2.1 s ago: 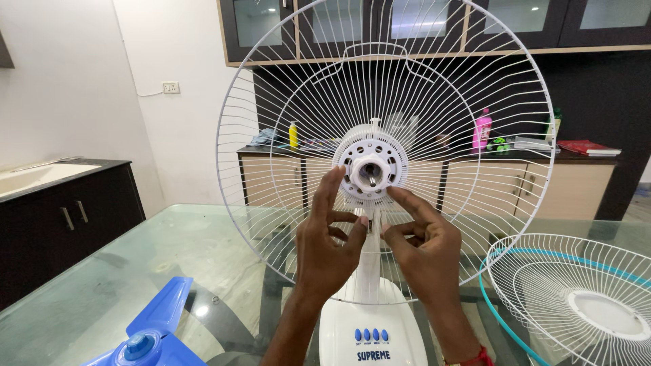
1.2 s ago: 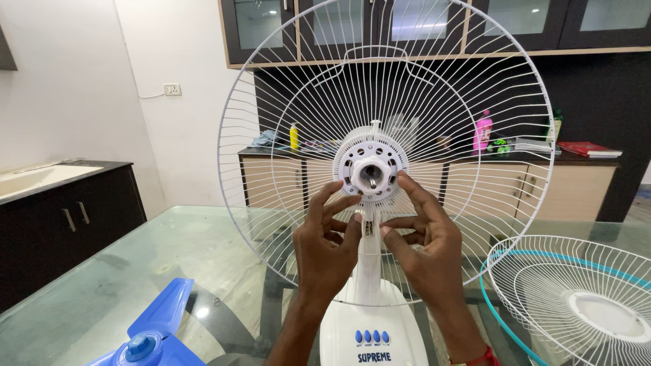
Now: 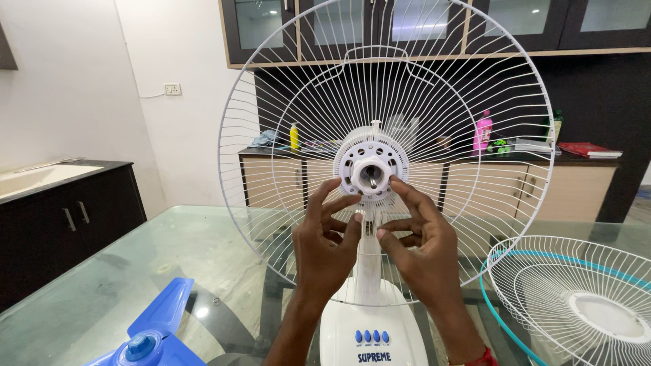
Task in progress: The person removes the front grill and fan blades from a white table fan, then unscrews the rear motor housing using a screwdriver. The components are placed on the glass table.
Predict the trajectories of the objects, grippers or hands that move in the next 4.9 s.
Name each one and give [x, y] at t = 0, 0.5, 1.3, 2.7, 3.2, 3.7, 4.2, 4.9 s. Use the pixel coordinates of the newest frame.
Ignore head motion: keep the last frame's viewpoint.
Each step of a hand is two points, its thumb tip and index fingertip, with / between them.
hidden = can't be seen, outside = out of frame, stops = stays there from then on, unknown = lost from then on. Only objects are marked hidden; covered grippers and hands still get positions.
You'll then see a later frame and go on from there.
left hand: [360, 219]/[334, 178] [367, 222]/[335, 172] [363, 219]/[339, 178] [375, 228]/[339, 169] [367, 224]/[336, 174] stops
right hand: [380, 235]/[395, 186] [383, 231]/[396, 190] [382, 235]/[400, 181] [388, 231]/[404, 191] [387, 231]/[406, 192] [386, 231]/[408, 187] [385, 233]/[408, 182] [388, 231]/[408, 188]

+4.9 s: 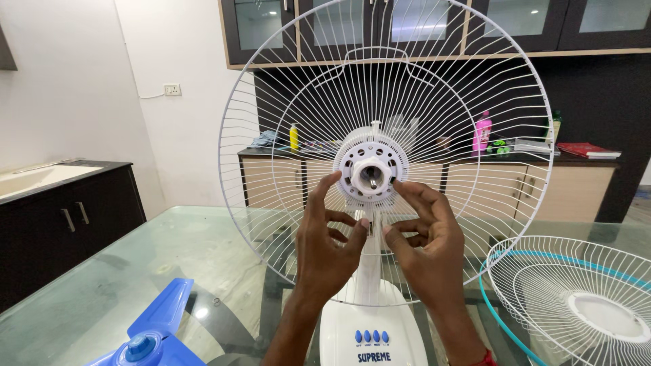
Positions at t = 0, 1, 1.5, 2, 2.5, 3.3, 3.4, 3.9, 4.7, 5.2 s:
white plastic locking nut: [370, 177] [370, 177] [371, 177] [372, 179] [374, 178] [375, 186] [376, 188] [360, 207] [368, 281] [452, 298]
left hand: [368, 224]/[334, 175] [371, 225]/[341, 179] [375, 227]/[345, 180] [375, 227]/[346, 180] [368, 223]/[345, 178] [376, 223]/[355, 174] [375, 218]/[356, 174] [367, 229]/[355, 177] [314, 241]/[308, 205] [253, 207]/[224, 177]
right hand: [387, 231]/[408, 188] [386, 231]/[404, 189] [387, 233]/[406, 185] [384, 234]/[403, 185] [388, 232]/[399, 184] [390, 230]/[399, 186] [395, 227]/[407, 186] [369, 233]/[391, 185] [365, 312]/[368, 255] [452, 327]/[456, 286]

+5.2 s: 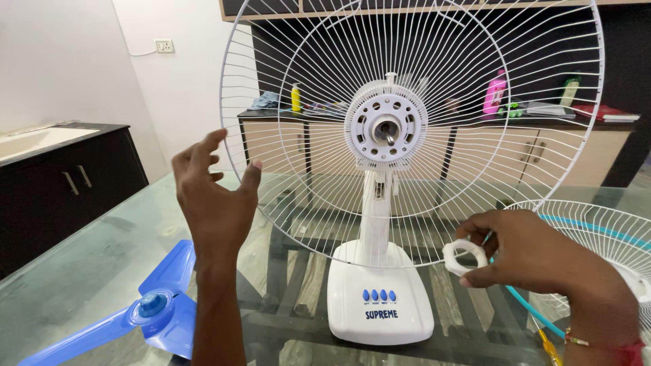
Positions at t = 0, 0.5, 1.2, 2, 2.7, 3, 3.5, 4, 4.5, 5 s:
white wire rear fan grill: [386, 127] [386, 127] [386, 127] [386, 127] [386, 127] [384, 131] [381, 133] [383, 139] [393, 141] [463, 161]
white plastic locking nut: [465, 258] [523, 280] [496, 295] [508, 300] [523, 301] stops
left hand: [256, 166]/[224, 133] [263, 176]/[244, 150] [269, 177]/[253, 154] [264, 178]/[248, 155] [265, 179]/[249, 156] [266, 180]/[250, 156] [270, 199]/[266, 174] [271, 196]/[270, 175] [270, 195]/[266, 176] [326, 234]/[324, 199]
right hand: [462, 286]/[467, 247] [526, 302]/[521, 272] [508, 314]/[502, 288] [506, 304]/[500, 288] [516, 248]/[519, 239] [521, 215]/[549, 182] [499, 192]/[511, 176] [499, 195]/[507, 185] [530, 199]/[528, 197] outside/[610, 200]

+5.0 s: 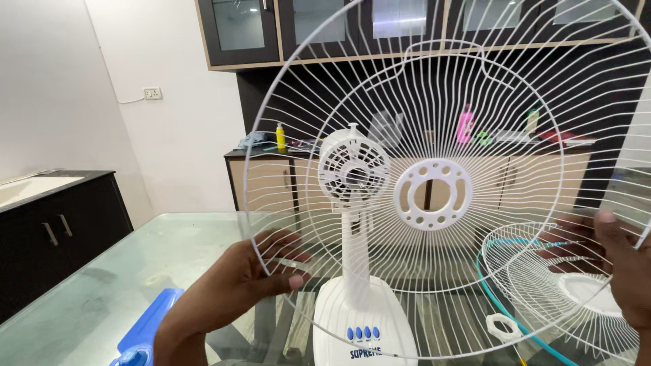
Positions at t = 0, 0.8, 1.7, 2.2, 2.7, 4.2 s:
white wire rear fan grill: [433, 194] [436, 208] [182, 234] [144, 267] [134, 281] [223, 277]
blue three-blade fan propeller: [133, 359] [133, 359] [133, 359] [133, 359] [133, 359] outside
left hand: [303, 277]/[301, 241] [279, 298]/[296, 271] outside/[36, 272] outside outside outside
right hand: [600, 214]/[567, 225] [574, 218]/[556, 221] [344, 249]/[334, 239] [307, 262]/[296, 263] [286, 265]/[269, 275] [297, 288]/[293, 297]

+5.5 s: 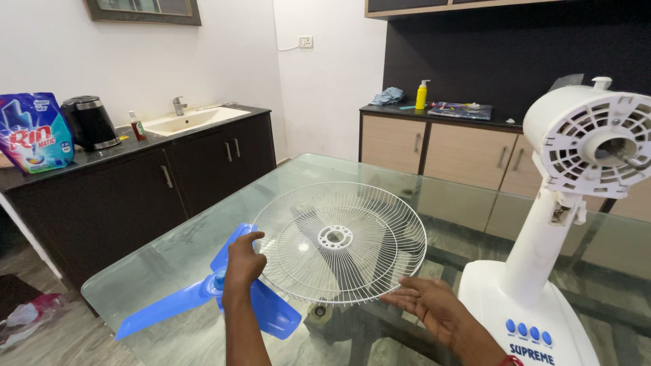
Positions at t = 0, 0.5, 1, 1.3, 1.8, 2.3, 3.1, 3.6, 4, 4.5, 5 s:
white plastic locking nut: hidden outside outside outside outside outside [558, 280] [376, 220] [334, 237] [329, 234] [328, 234]
left hand: [256, 259]/[261, 232] [341, 216]/[334, 194] [399, 236]/[393, 206] [411, 237]/[409, 211] [444, 231]/[447, 217] [490, 251]/[494, 237] [554, 320]/[558, 256] [384, 237]/[381, 200] [337, 250]/[332, 220] [335, 246]/[325, 223] [334, 248]/[322, 223]
right hand: [406, 276]/[398, 286] [459, 267]/[461, 253] outside outside outside outside [576, 305]/[587, 287] [514, 323]/[515, 300] [499, 325]/[485, 300] [383, 288]/[380, 268] [378, 294]/[379, 288]

